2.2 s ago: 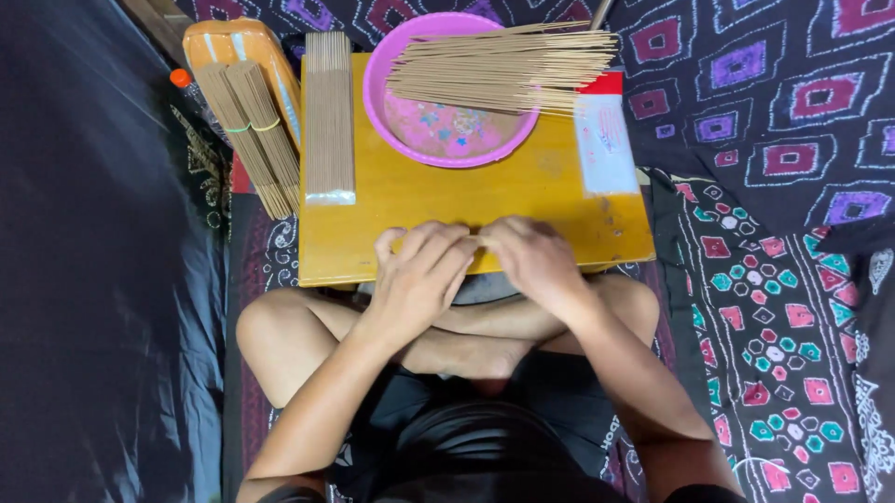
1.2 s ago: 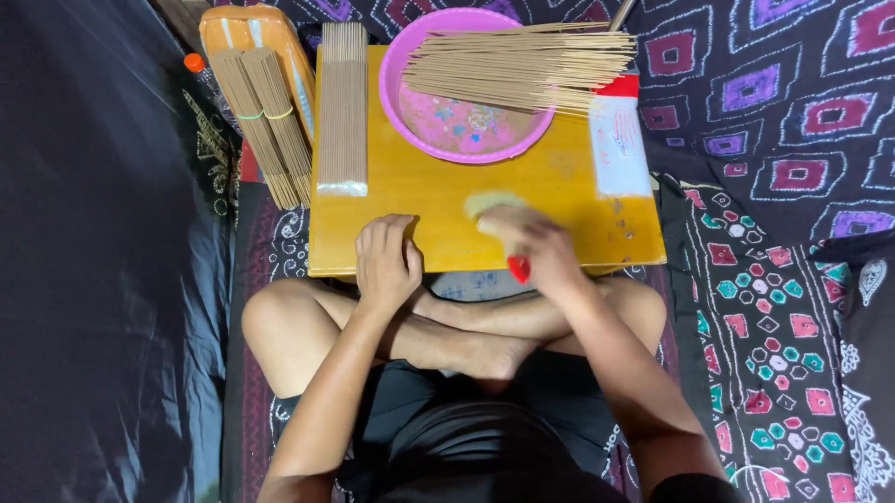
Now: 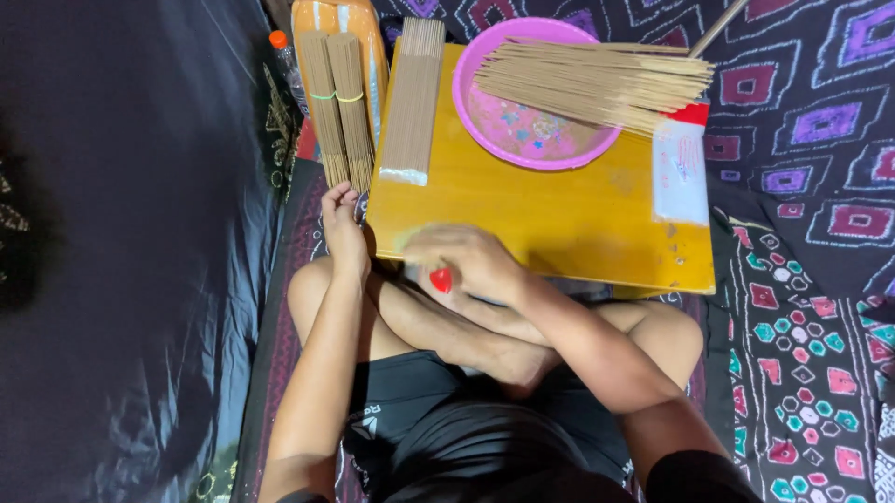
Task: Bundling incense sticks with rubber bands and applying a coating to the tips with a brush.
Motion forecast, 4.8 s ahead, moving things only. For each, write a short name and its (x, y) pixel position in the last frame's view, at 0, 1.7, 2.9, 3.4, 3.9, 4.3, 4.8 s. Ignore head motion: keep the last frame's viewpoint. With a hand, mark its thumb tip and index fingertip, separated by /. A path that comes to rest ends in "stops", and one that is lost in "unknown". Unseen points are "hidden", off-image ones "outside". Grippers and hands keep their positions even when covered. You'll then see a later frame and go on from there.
wooden paintbrush with red handle tip: (429, 265) (581, 298) (433, 262) (658, 256) (514, 275) (446, 242) (309, 186)
left hand: (346, 207)/(346, 184) (393, 211)/(397, 204) (387, 206)/(392, 196) (432, 297)/(437, 267) (501, 299)/(506, 257) (482, 270)/(457, 254) (333, 202)/(319, 197)
right hand: (430, 247)/(408, 245) (592, 309)/(591, 279) (443, 252)/(426, 239) (652, 263)/(656, 229) (510, 291)/(517, 276) (586, 267)/(582, 254) (591, 260)/(583, 257)

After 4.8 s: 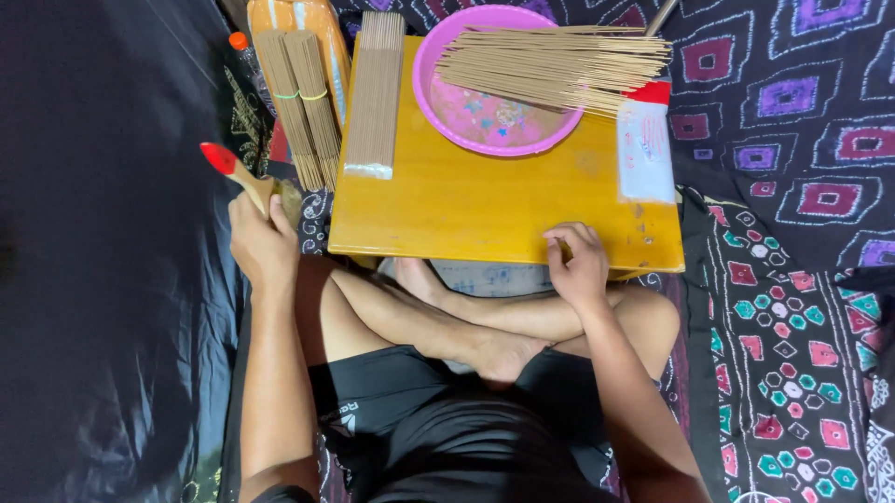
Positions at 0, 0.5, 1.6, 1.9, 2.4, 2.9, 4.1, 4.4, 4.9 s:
wooden paintbrush with red handle tip: (257, 186) (490, 283) (561, 231) (700, 242) (714, 239) (575, 199) (476, 210) (440, 259) (451, 238)
left hand: (284, 200)/(270, 197) (482, 285)/(488, 280) (433, 235)/(438, 209) (434, 238)/(441, 216) (438, 240)/(448, 208) (440, 236)/(450, 208) (419, 221)/(414, 185) (413, 246)/(434, 221) (473, 252)/(454, 238)
right hand: (554, 241)/(545, 239) (538, 267)/(532, 236) (537, 245)/(555, 245) (676, 242)/(695, 244) (689, 243)/(711, 238) (571, 194)/(555, 176) (487, 205)/(466, 192) (442, 269)/(436, 256) (522, 237)/(524, 209)

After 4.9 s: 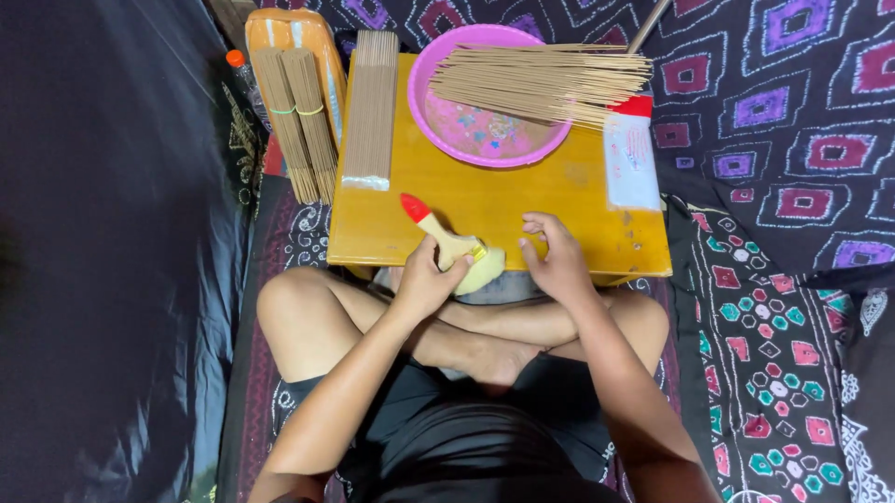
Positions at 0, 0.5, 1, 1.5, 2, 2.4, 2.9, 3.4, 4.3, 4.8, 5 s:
wooden paintbrush with red handle tip: (453, 247) (262, 199) (450, 254) (450, 254) (465, 230) (470, 222) (485, 217) (492, 224) (510, 220) (498, 224) (498, 224)
left hand: (475, 261)/(457, 248) (291, 205)/(279, 207) (442, 255)/(445, 233) (444, 261)/(437, 242) (450, 252)/(447, 235) (456, 247)/(453, 233) (465, 240)/(470, 233) (469, 242)/(472, 235) (483, 251)/(490, 247) (422, 204)/(428, 200) (426, 162)/(424, 144)
right hand: (522, 247)/(524, 220) (529, 239)/(520, 234) (527, 242)/(517, 237) (483, 267)/(472, 231) (468, 245)/(472, 234) (474, 246)/(478, 234) (488, 241)/(483, 234) (488, 252)/(488, 243) (524, 239)/(512, 217) (530, 216)/(520, 201) (566, 202)/(548, 195)

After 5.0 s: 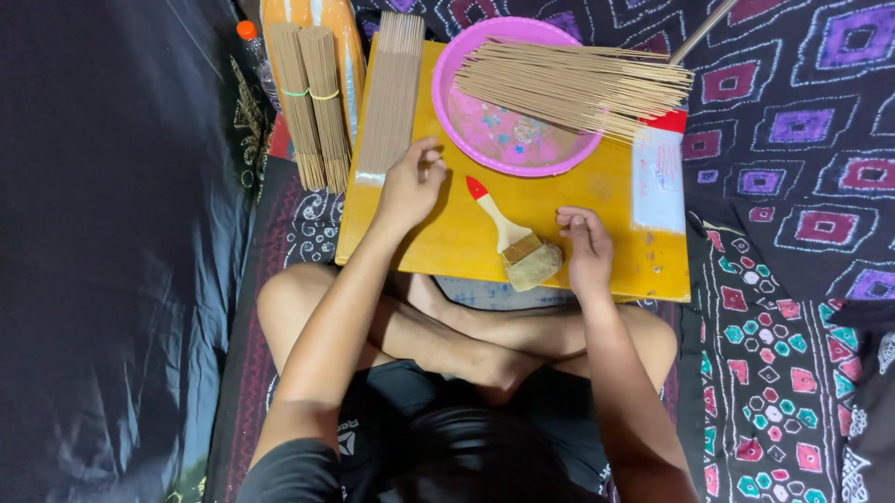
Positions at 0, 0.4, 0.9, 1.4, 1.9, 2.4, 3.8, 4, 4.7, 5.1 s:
pink plastic basin: (517, 96) (537, 112) (531, 118) stops
small wooden toothpick: hidden (441, 54) (442, 80) (443, 106) (444, 131) (497, 264) (503, 255) (504, 255) (497, 254) (498, 259)
left hand: (436, 164)/(435, 144) (471, 164)/(464, 149) (424, 57)/(422, 52) (426, 60)/(419, 63) (436, 156)/(434, 158) (485, 274)/(493, 265) (484, 251)/(489, 242) stops
right hand: (578, 218)/(560, 210) (572, 220)/(557, 217) (565, 225)/(552, 220) (564, 227)/(552, 223) (567, 225)/(553, 223) (506, 255)/(497, 256) (510, 252)/(517, 255) (511, 251)/(518, 256) (507, 249)/(519, 257) (503, 249)/(515, 257)

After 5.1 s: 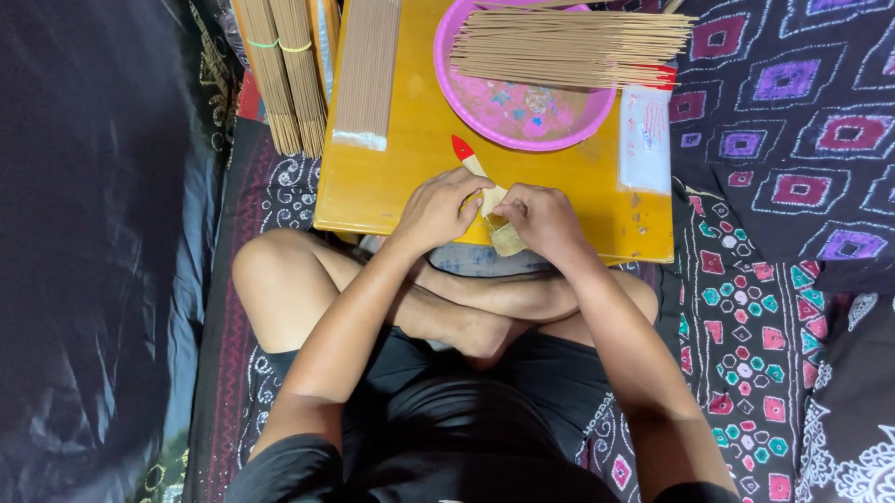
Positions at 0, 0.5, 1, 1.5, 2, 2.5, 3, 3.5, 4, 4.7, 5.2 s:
wooden paintbrush with red handle tip: (491, 196) (493, 195) (493, 196) (504, 201) (481, 202) (471, 215) (484, 213) (504, 222) stops
small wooden toothpick: (494, 214) (490, 212) (496, 213) (509, 221) (499, 232) (486, 250) (501, 252) (501, 257) (504, 254) (503, 255) (496, 253)
left hand: (481, 203)/(488, 191) (482, 203)/(491, 190) (482, 203)/(492, 191) (495, 230)/(489, 224) (484, 243)/(477, 221) (467, 259)/(460, 230) (473, 260)/(469, 233) (485, 257)/(486, 237) stops
right hand: (499, 203)/(511, 211) (497, 207)/(507, 215) (503, 209)/(507, 217) (517, 216)/(518, 221) (494, 230)/(493, 232) (478, 244)/(477, 253) (488, 249)/(489, 255) (497, 253)/(496, 259) (494, 249)/(495, 253) stops

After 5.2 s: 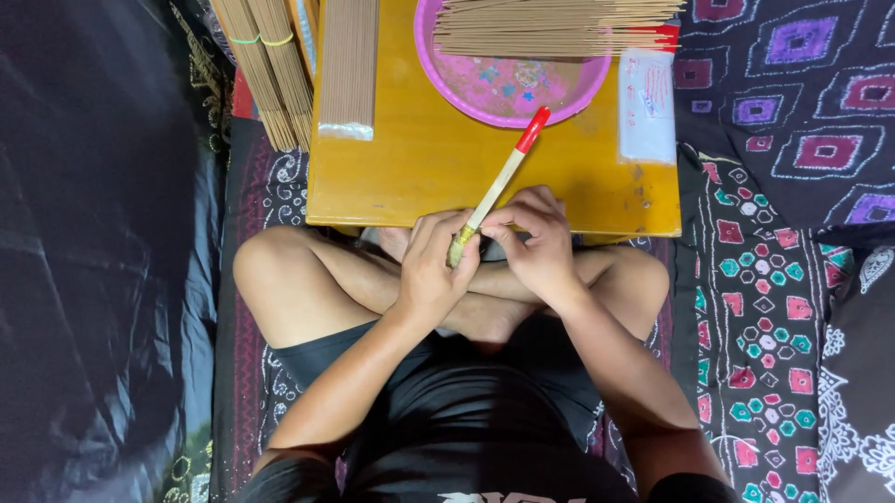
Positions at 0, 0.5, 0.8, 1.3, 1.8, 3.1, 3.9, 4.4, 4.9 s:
wooden paintbrush with red handle tip: (489, 198) (494, 201) (496, 201) (489, 201) (493, 201) (468, 180) (466, 175) (476, 175) (477, 173)
small wooden toothpick: (489, 231) (488, 233) (489, 232) (494, 226) (497, 206) (539, 202) (498, 195) (398, 37) hidden
left hand: (476, 235)/(473, 217) (475, 239)/(473, 217) (476, 242)/(474, 217) (470, 238)/(466, 215) (478, 240)/(476, 218) (450, 194)/(454, 186) (485, 205)/(493, 199) (385, 62)/(389, 66) (433, 65)/(437, 56)
right hand: (481, 224)/(486, 230) (483, 228)/(495, 224) (485, 228)/(499, 223) (506, 215)/(506, 218) (496, 207)/(500, 210) (548, 192)/(552, 197) (513, 189)/(515, 187) (490, 188)/(494, 170) (496, 186)/(493, 167)

